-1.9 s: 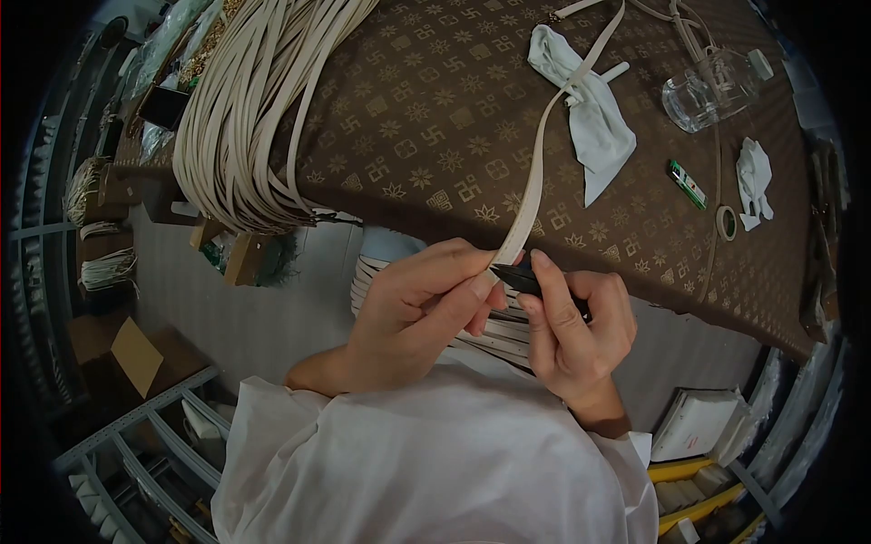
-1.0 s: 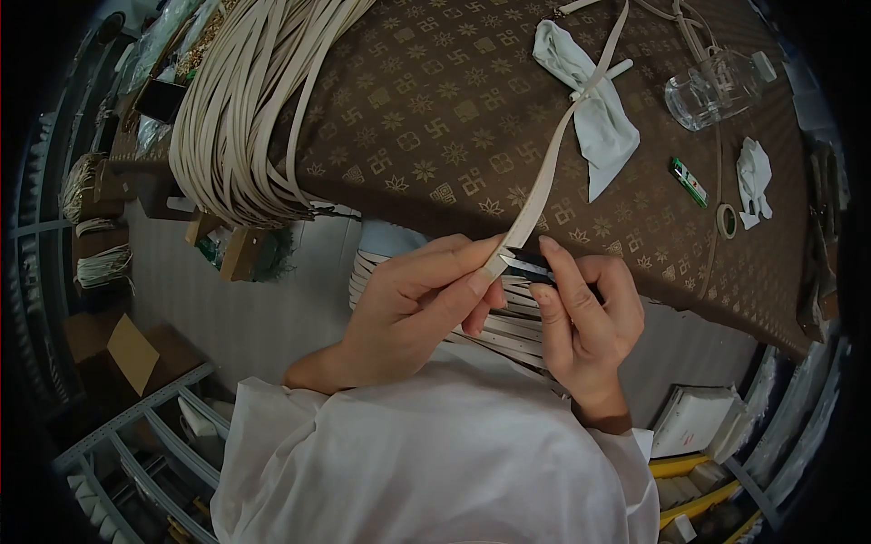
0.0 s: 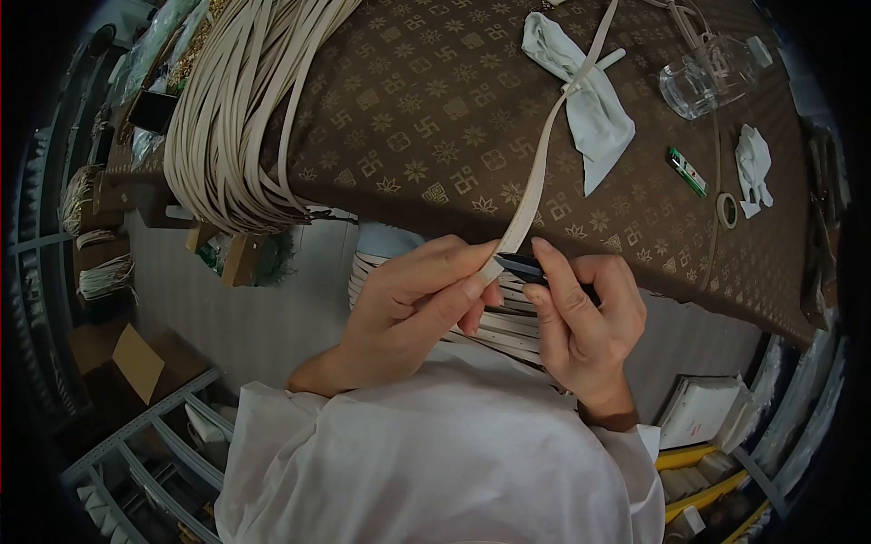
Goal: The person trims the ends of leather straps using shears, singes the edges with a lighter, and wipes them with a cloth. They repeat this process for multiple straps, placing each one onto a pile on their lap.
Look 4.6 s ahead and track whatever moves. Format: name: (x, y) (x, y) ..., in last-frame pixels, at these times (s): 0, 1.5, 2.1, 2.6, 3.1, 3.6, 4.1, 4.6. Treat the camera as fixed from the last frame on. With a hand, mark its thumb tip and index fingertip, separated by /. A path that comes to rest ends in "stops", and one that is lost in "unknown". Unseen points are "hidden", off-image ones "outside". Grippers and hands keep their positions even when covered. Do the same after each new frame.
beige leather strap with gold clasps: (540, 160) (553, 166) (553, 157) (556, 161) (571, 170) (488, 104) (522, 145) (575, 215)
black thread shears: (533, 272) (530, 271) (529, 270) (528, 269) (558, 254) (635, 182) (647, 193) (647, 193)
green lighter: (686, 171) (686, 171) (686, 171) (686, 171) (686, 171) (686, 171) (688, 165) (568, 293)
left hand: (473, 287)/(504, 246) (457, 284)/(474, 274) (460, 283)/(478, 272) (461, 280)/(478, 269) (471, 276)/(490, 277) (391, 184)/(414, 180) (450, 258)/(465, 250) (516, 297)/(535, 270)
right hand: (529, 289)/(542, 244) (521, 293)/(523, 238) unknown

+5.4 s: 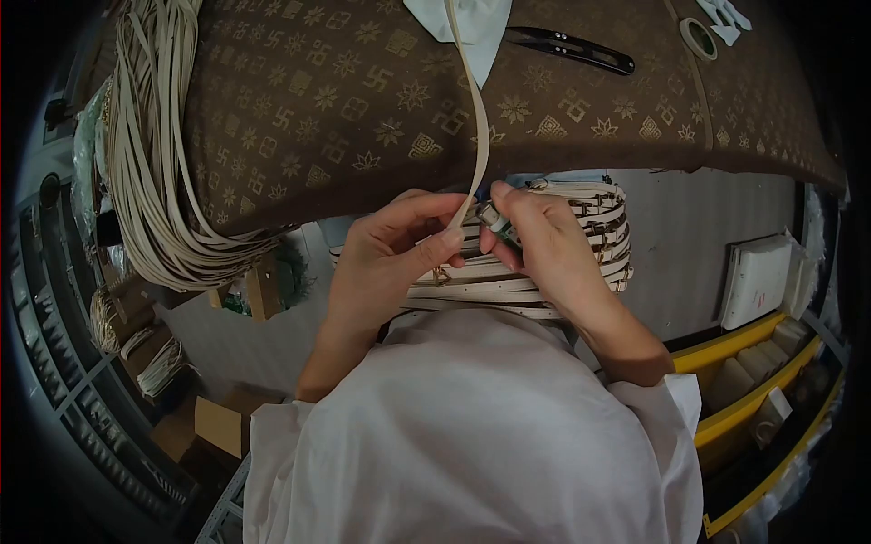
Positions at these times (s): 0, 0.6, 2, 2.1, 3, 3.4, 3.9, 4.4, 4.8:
beige leather strap with gold clasps: (483, 129) (481, 126) (506, 127) (504, 123) (396, 83) (395, 96) (403, 99) (414, 98) (423, 95)
black thread shears: (574, 49) (574, 49) (574, 49) (574, 49) (630, 81) (487, 238) (481, 236) (474, 236) (499, 212)
green lighter: (501, 227) (503, 225) (531, 230) (561, 218) (677, 75) stops
left hand: (456, 236)/(465, 202) (453, 238)/(463, 204) (469, 228)/(470, 205) (466, 229)/(470, 208) (366, 251)/(394, 222) (378, 271)/(396, 244) (385, 267)/(407, 238) (386, 259)/(411, 235) (390, 256)/(415, 229)
right hand: (500, 183)/(483, 232) (506, 181)/(485, 250) (546, 185)/(499, 246) (590, 174)/(526, 201) (602, 88)/(596, 80) (460, 267)/(442, 210) (455, 262)/(440, 212) (453, 256)/(443, 207) (470, 240)/(465, 180)

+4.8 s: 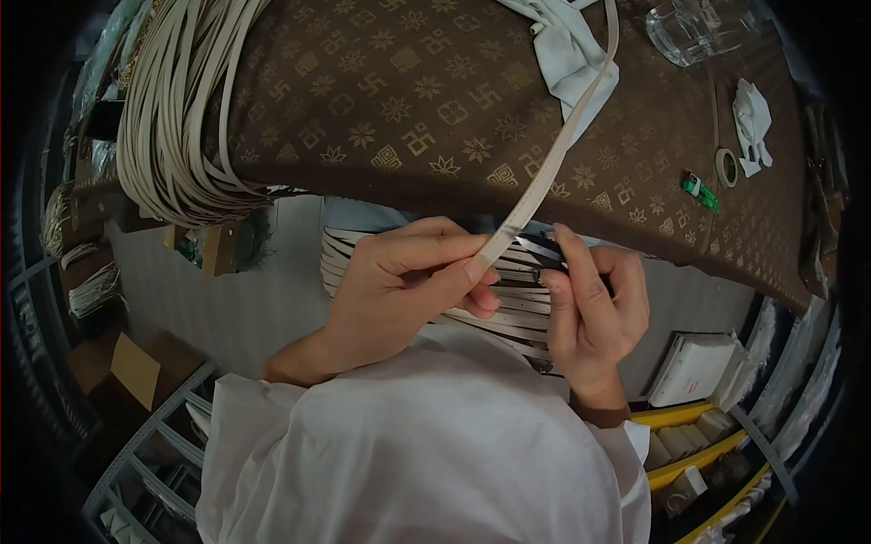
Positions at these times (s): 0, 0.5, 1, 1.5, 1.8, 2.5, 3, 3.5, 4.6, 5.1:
beige leather strap with gold clasps: (561, 147) (558, 149) (554, 148) (569, 144) (554, 132) (309, 85) (421, 202) (463, 216) (490, 235) (484, 247)
black thread shears: (555, 258) (539, 256) (565, 245) (591, 234) (567, 199) (409, 355) (483, 104) (613, 169) (619, 190) (591, 214)
left hand: (474, 268)/(500, 250) (475, 269)/(501, 243) (480, 271)/(507, 245) (475, 270)/(505, 244) (437, 279)/(459, 268) (305, 40)/(360, 40) (393, 328)/(425, 317) (418, 277)/(438, 285) (427, 286)/(467, 259) (452, 289)/(475, 278)

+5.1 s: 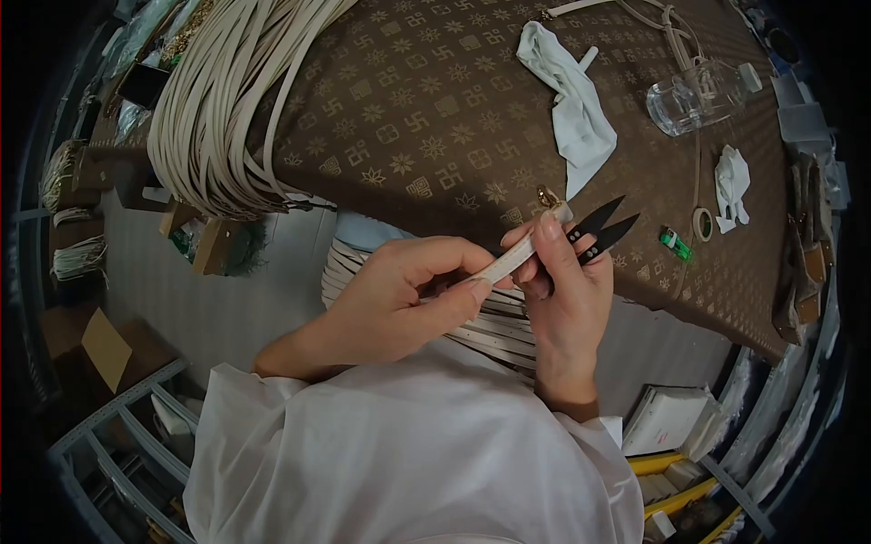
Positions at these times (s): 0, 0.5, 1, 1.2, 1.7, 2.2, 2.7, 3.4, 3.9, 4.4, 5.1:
beige leather strap with gold clasps: (509, 261) (495, 235) (496, 235) (495, 234) (502, 233) (506, 228) (507, 228) (509, 229) (512, 229) (511, 234) (530, 265)
black thread shears: (589, 241) (556, 259) (519, 279) (517, 279) (535, 268) (528, 270) (528, 268) (533, 271) (533, 271) (577, 258) (602, 252)
left hand: (480, 292)/(497, 287) (464, 257)/(493, 268) (463, 259)/(488, 268) (463, 261)/(488, 269) (465, 265)/(499, 246) (467, 265)/(499, 243) (469, 266)/(502, 244) (470, 263)/(505, 245) (473, 265)/(507, 242) (477, 257)/(509, 248) (502, 283)/(519, 276)
right hand: (558, 221)/(518, 240) (560, 254)/(560, 216) (504, 299)/(531, 254) (504, 298)/(530, 255) (518, 284)/(551, 242) (514, 288)/(542, 245) (515, 292)/(543, 246) (520, 288)/(548, 247) (517, 290)/(548, 247) (560, 262)/(566, 225) (564, 227)/(556, 255)

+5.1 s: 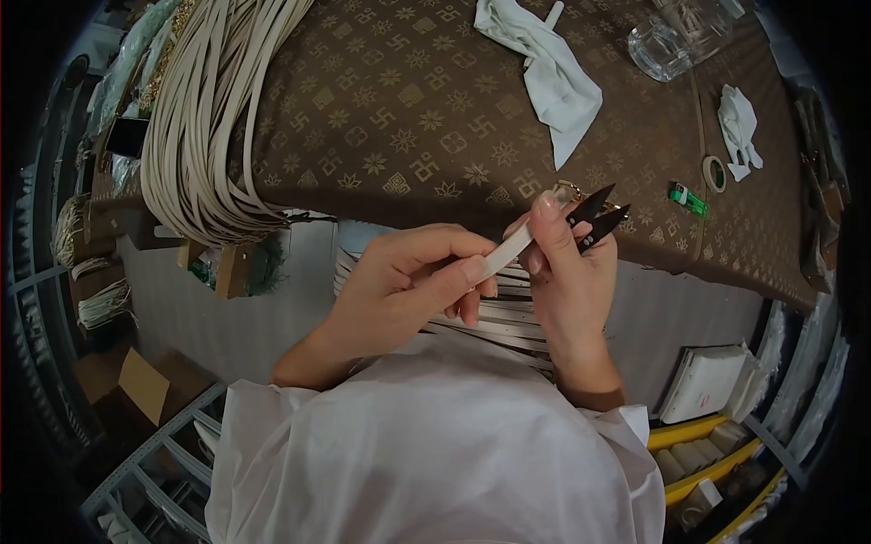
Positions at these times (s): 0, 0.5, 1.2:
beige leather strap with gold clasps: (509, 250) (512, 241) (511, 230)
black thread shears: (591, 224) (601, 230) (532, 263)
left hand: (479, 275)/(500, 264) (472, 268)/(499, 263) (468, 272)/(499, 238)
right hand: (541, 203)/(538, 235) (569, 211)/(549, 223) (523, 280)/(541, 237)

